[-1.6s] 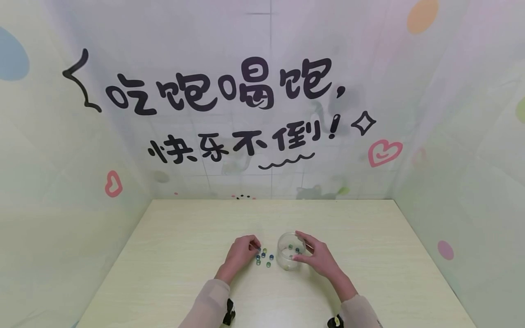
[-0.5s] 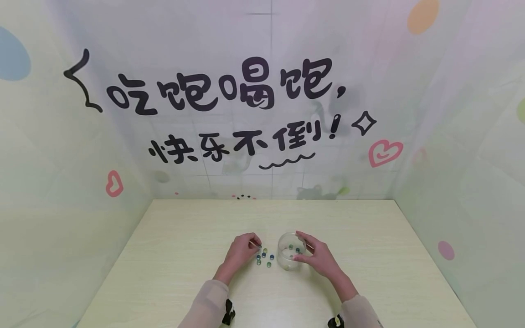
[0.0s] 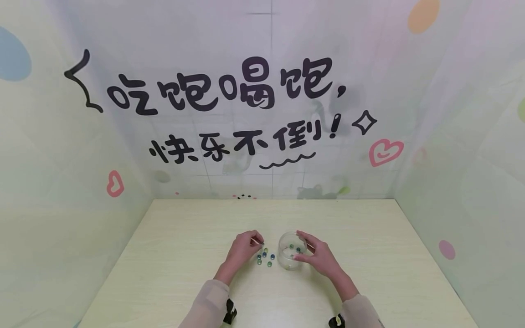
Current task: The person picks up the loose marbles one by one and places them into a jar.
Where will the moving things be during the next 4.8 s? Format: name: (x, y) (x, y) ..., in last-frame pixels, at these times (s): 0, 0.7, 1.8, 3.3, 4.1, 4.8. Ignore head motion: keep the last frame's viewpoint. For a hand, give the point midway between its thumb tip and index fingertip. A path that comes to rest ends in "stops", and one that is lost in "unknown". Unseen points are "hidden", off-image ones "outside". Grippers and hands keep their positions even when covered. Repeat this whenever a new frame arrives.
green glass marble: (262, 246) (267, 242) (273, 240) hidden hidden (293, 253)
left hand: (256, 243) (260, 240) (266, 238) (276, 241) (264, 243) (256, 249)

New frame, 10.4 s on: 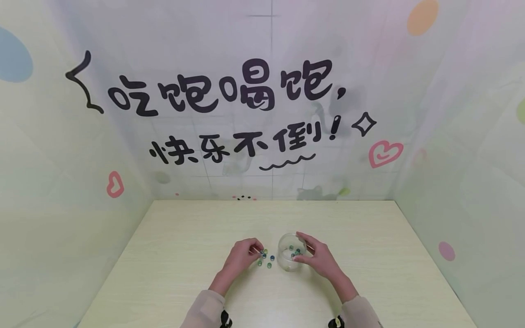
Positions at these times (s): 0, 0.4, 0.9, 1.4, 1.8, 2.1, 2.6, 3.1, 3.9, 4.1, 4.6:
blue-green glass marble: (262, 253) (263, 253) (265, 251) (266, 250) (267, 250) (268, 249) (270, 249) (273, 247) (276, 245) (277, 245) (281, 244)

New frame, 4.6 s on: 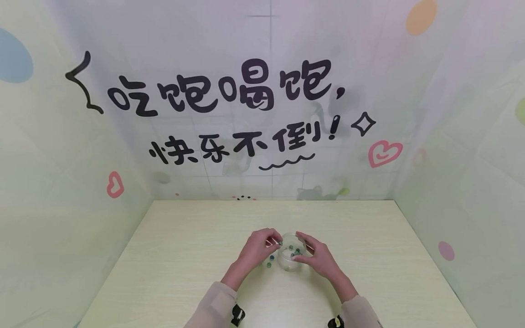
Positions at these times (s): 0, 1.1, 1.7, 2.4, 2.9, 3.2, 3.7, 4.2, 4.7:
blue-green glass marble: (281, 243) (287, 243) (290, 255) (294, 269) stops
left hand: (274, 243) (281, 242) (282, 241) (273, 242) (268, 244) (265, 246) (262, 249) (260, 252) (258, 256)

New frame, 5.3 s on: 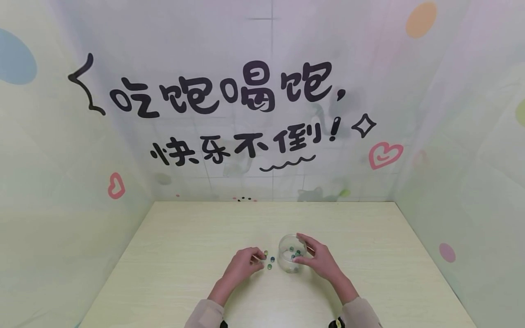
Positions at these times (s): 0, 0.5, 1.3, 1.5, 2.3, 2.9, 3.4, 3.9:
green glass marble: hidden (260, 264) (260, 264) (260, 264) (262, 263) (263, 260) (266, 256) (268, 253)
left hand: (257, 263) (256, 264) (255, 267) (255, 267) (255, 264) (256, 260) (259, 256) (261, 252)

